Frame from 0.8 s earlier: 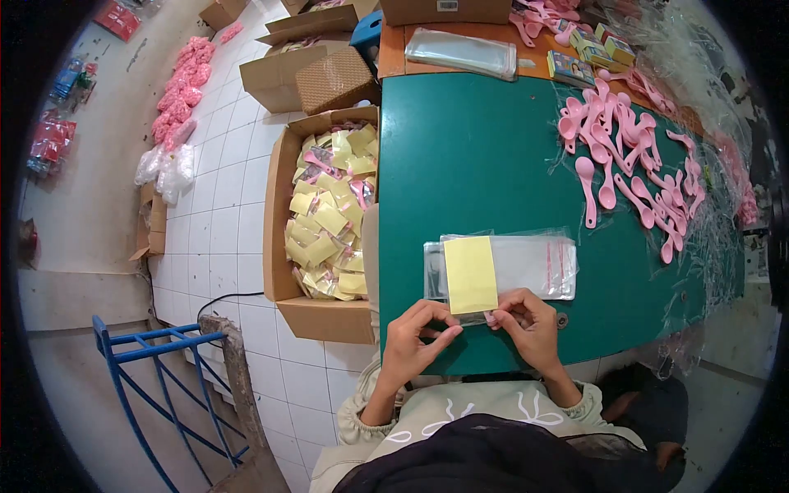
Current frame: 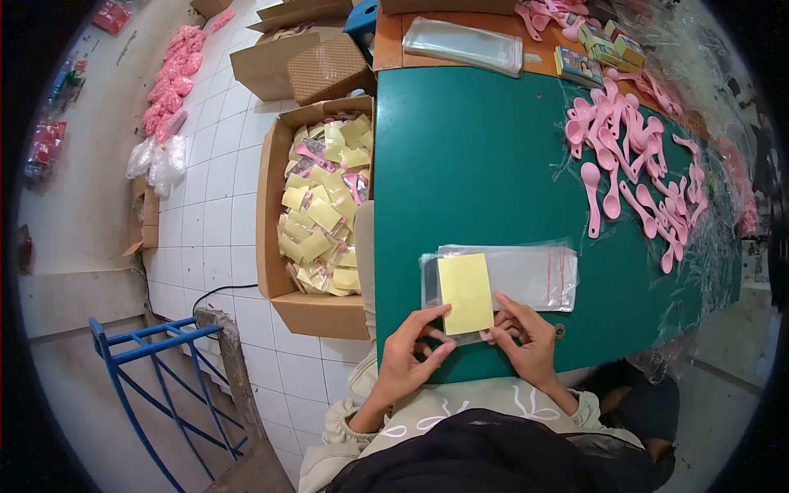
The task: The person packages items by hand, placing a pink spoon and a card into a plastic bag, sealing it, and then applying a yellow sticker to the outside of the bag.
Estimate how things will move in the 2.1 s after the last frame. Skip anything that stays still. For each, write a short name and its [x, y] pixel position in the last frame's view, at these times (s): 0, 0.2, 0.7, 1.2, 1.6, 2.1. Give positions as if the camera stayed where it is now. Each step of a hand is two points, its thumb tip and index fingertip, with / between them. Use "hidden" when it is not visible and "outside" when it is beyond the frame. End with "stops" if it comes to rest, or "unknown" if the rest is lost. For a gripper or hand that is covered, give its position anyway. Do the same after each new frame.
clear packet with yellow card: [466, 296] [458, 306] [293, 228] stops
pink plastic spoon: [593, 197] [593, 197] [599, 194] [624, 240] [589, 258] [586, 241]
left hand: [451, 345]/[447, 310] [433, 362]/[431, 311] [280, 269]/[261, 247] [528, 260]/[521, 245] [533, 243]/[526, 231] [532, 256]/[529, 219]
right hand: [497, 328]/[500, 298] [560, 282]/[564, 265] [612, 220]/[617, 211] [651, 241]/[650, 239] [618, 251]/[629, 242] [628, 228]/[635, 221]

